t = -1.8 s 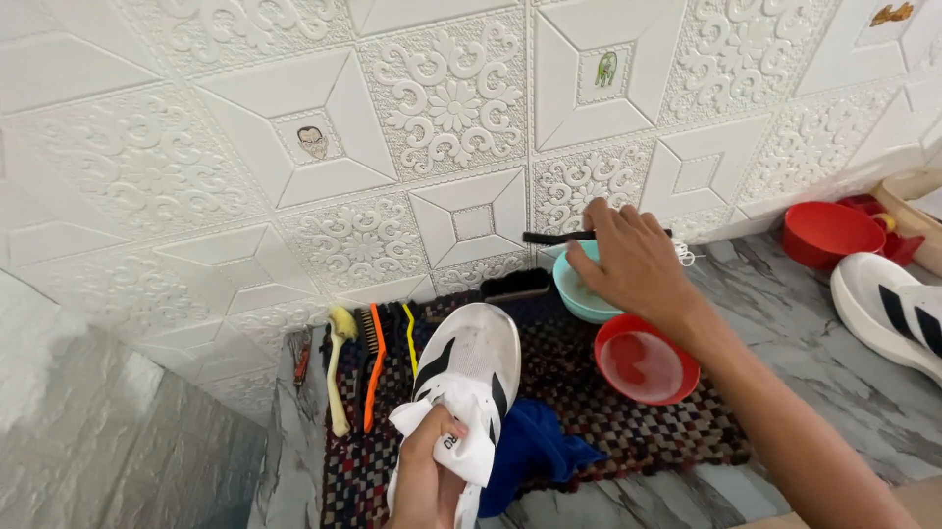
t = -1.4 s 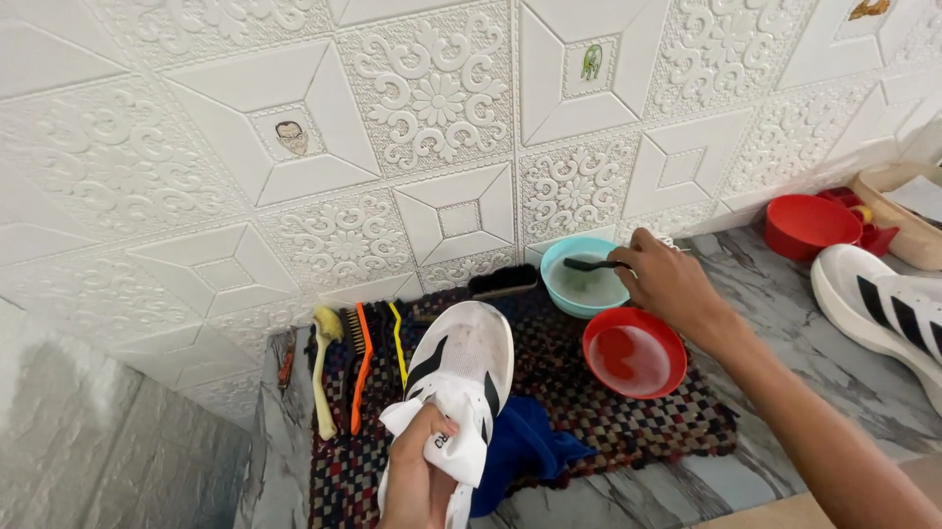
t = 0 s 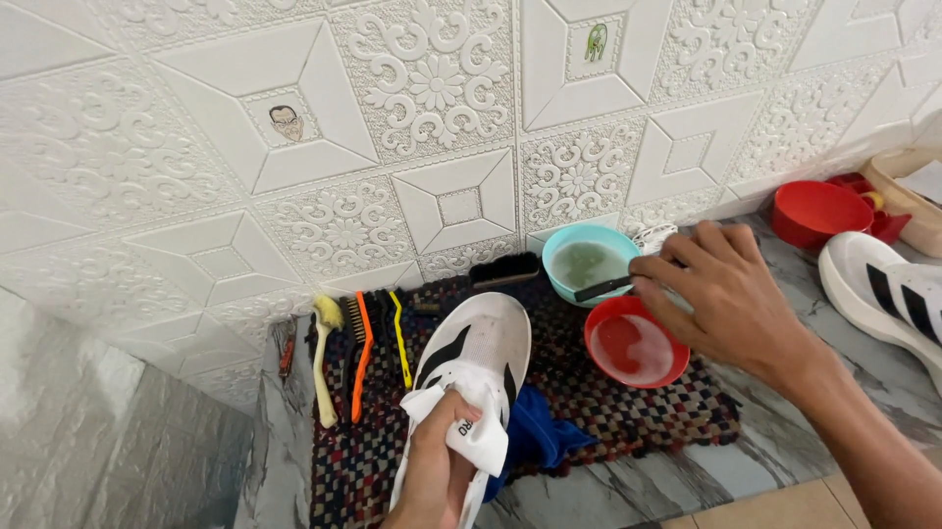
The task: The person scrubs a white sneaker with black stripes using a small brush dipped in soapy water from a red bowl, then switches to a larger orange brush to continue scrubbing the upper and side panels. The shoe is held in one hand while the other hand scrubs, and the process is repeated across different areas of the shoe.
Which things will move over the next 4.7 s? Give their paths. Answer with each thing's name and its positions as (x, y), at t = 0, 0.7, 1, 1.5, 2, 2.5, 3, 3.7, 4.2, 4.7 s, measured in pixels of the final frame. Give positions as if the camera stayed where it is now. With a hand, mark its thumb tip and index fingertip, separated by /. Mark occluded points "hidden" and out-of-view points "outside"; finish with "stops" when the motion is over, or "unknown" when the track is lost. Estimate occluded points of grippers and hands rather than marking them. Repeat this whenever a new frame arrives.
small black brush: (633, 279) (538, 276) (529, 280) (532, 274) (527, 289) (534, 288) (589, 216) (642, 249) (676, 324) (586, 302)
left hand: (475, 407)/(464, 402) (481, 412)/(459, 412) (481, 405)/(462, 404) (479, 402)/(461, 396) (481, 403)/(459, 401) (482, 404)/(459, 406) (464, 410)/(447, 412) (441, 407)/(457, 383) stops
right hand: (639, 286)/(639, 274) (506, 309)/(537, 289) (497, 319)/(524, 295) (495, 310)/(527, 289) (487, 322)/(527, 302) (492, 324)/(532, 301) (552, 230)/(578, 203) (640, 257)/(636, 238) (684, 341)/(673, 313) (582, 313)/(589, 306)

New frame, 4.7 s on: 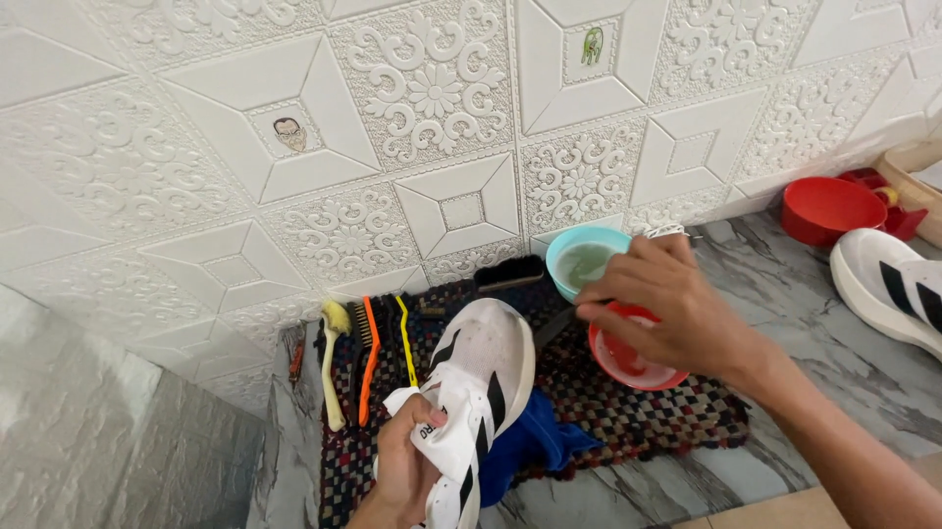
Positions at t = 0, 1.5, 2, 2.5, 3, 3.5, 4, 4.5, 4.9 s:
white sneaker with black stripes: (467, 406) (447, 407) (485, 404) (474, 400) (475, 397) (469, 396) (450, 396) (463, 398) (472, 396)
small black brush: (584, 304) (674, 330) (638, 289) (563, 316) (626, 255) (645, 258) (670, 339) (622, 296) (553, 264)
left hand: (442, 411)/(460, 386) (406, 414)/(430, 395) (447, 401)/(479, 384) (432, 400)/(473, 374) (433, 398)/(466, 373) (425, 395)/(463, 361) (379, 371)/(445, 359) (391, 384)/(463, 373) (425, 410)/(475, 384)
right hand: (580, 316)/(587, 308) (675, 343)/(668, 315) (644, 313)/(637, 289) (556, 337)/(547, 332) (637, 260)/(621, 247) (654, 263)/(647, 248) (682, 348)/(668, 329) (624, 314)/(608, 303) (540, 301)/(540, 293)

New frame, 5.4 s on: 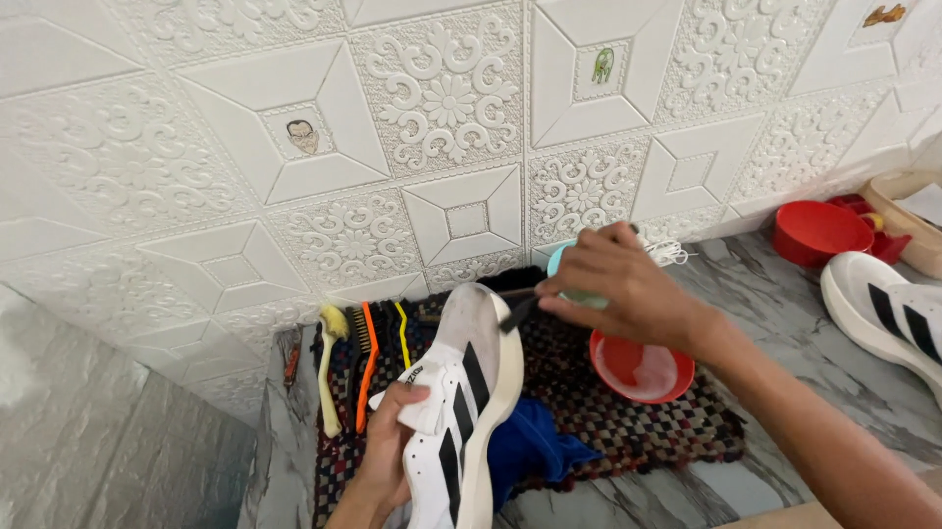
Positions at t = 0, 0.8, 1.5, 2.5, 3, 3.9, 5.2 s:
white sneaker with black stripes: (459, 403) (432, 412) (490, 415) (490, 412) (486, 415) (479, 409) (478, 406)
small black brush: (561, 285) (671, 364) (661, 325) (577, 321) (570, 322) (586, 290) (613, 252)
left hand: (425, 391)/(462, 381) (434, 398)/(436, 370) (500, 429)/(491, 402) (498, 432)/(488, 418) (496, 428)/(482, 419) (483, 425)/(471, 413) (483, 421)/(477, 407)
right hand: (540, 308)/(540, 296) (681, 376)/(662, 352) (656, 345)/(642, 313) (551, 355)/(553, 347) (547, 356)/(547, 347) (552, 319)/(557, 304) (619, 257)/(614, 246)

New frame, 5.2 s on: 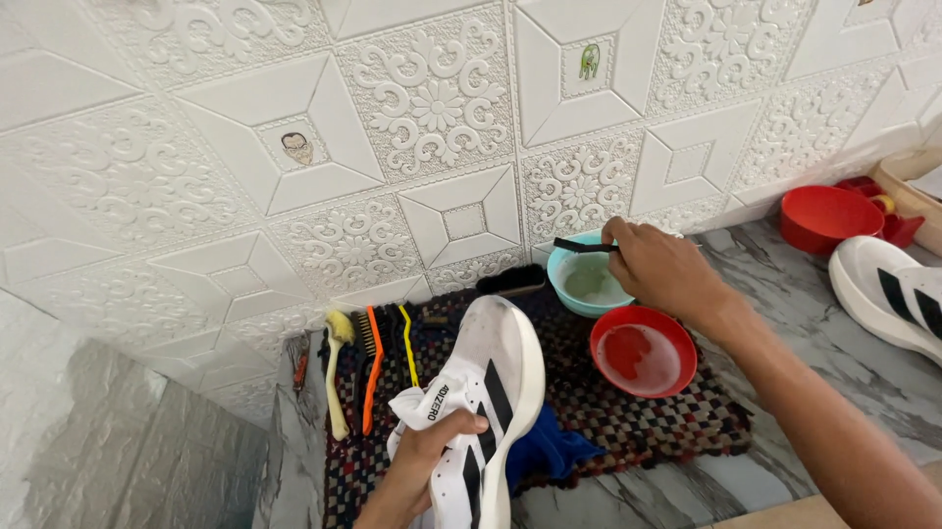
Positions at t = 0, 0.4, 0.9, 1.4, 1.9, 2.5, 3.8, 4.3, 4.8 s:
small black brush: (609, 248) (620, 264) (663, 298) (694, 350) (692, 345) (635, 289) (588, 275) (589, 278) (611, 255)
left hand: (483, 420)/(478, 406) (484, 418)/(477, 397) (489, 421)/(480, 412) (493, 421)/(486, 404) (494, 422)/(489, 405) (512, 422)/(503, 394) (508, 425)/(497, 408) (508, 420)/(498, 405) (509, 424)/(493, 411)
right hand: (615, 253)/(611, 242) (620, 272)/(612, 261) (666, 302)/(674, 280) (684, 358)/(688, 334) (685, 356)/(682, 337) (646, 276)/(652, 294) (562, 254)/(580, 285) (567, 255)/(587, 291) (596, 260)/(609, 246)

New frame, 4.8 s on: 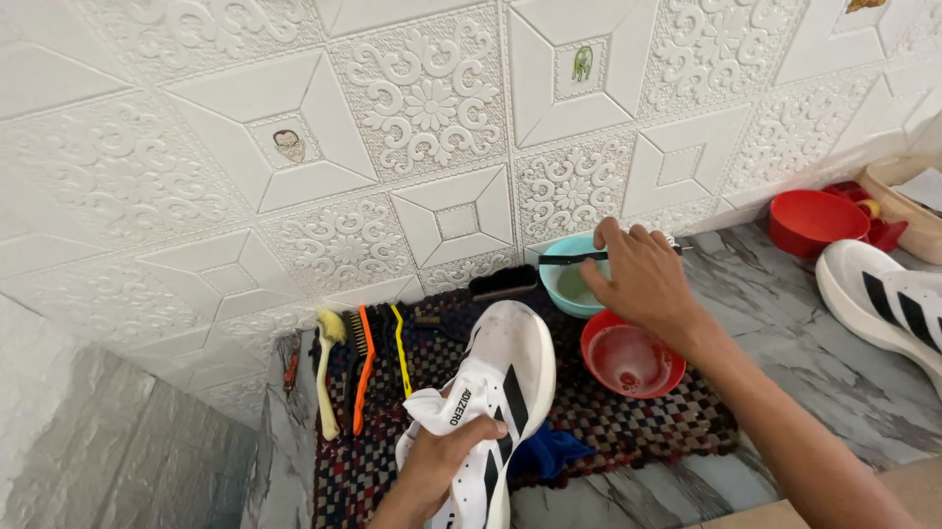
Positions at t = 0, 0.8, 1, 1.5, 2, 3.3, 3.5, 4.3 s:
white sneaker with black stripes: (484, 408) (492, 410) (496, 412) (494, 412) (494, 412) (478, 407) (483, 409) (455, 403)
small black brush: (603, 256) (666, 309) (624, 290) (591, 292) (577, 302) (585, 344) (579, 334) (637, 323)
left hand: (502, 424)/(486, 410) (508, 425)/(494, 411) (513, 423)/(504, 409) (508, 427)/(502, 409) (506, 431)/(498, 420) (491, 429)/(470, 422) (498, 428)/(489, 411) (442, 399)/(455, 383)
right hand: (589, 261)/(602, 247) (685, 324)/(658, 306) (617, 302)/(621, 290) (553, 318)/(587, 314) (546, 326)/(569, 322) (593, 353)/(567, 333) (573, 330)/(551, 317) (643, 338)/(635, 315)

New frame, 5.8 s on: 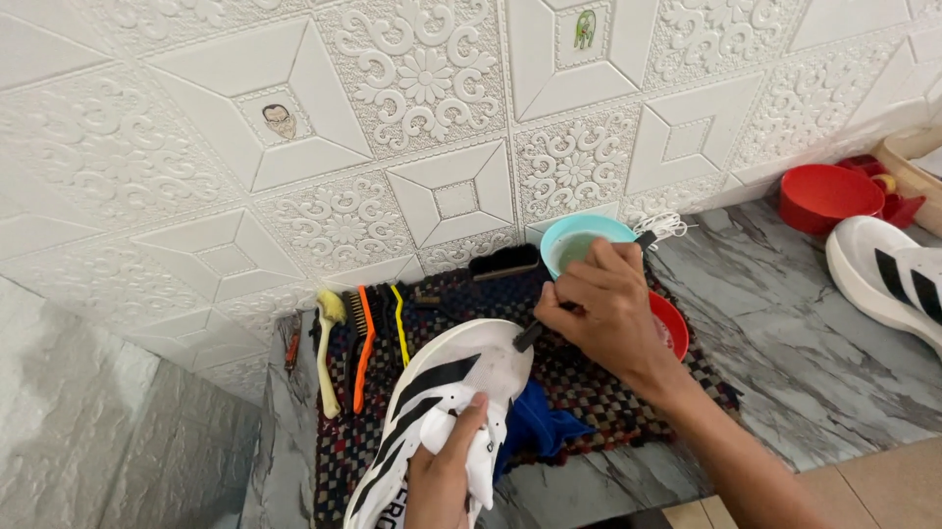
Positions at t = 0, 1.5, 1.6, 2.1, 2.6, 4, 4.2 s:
small black brush: (580, 292) (571, 306) (555, 327) (623, 281) (666, 324) (565, 302) (552, 312)
left hand: (503, 382)/(487, 339) (467, 404)/(467, 402) (464, 445)/(473, 398) (448, 450)/(468, 399) (454, 391)/(446, 385) (446, 395)/(462, 411) (445, 447)/(455, 400)
right hand: (531, 306)/(562, 335) (540, 291)/(556, 327) (517, 313)/(532, 340) (575, 266)/(603, 286) (662, 336)/(656, 312) (540, 326)/(558, 317) (529, 341)/(543, 327)

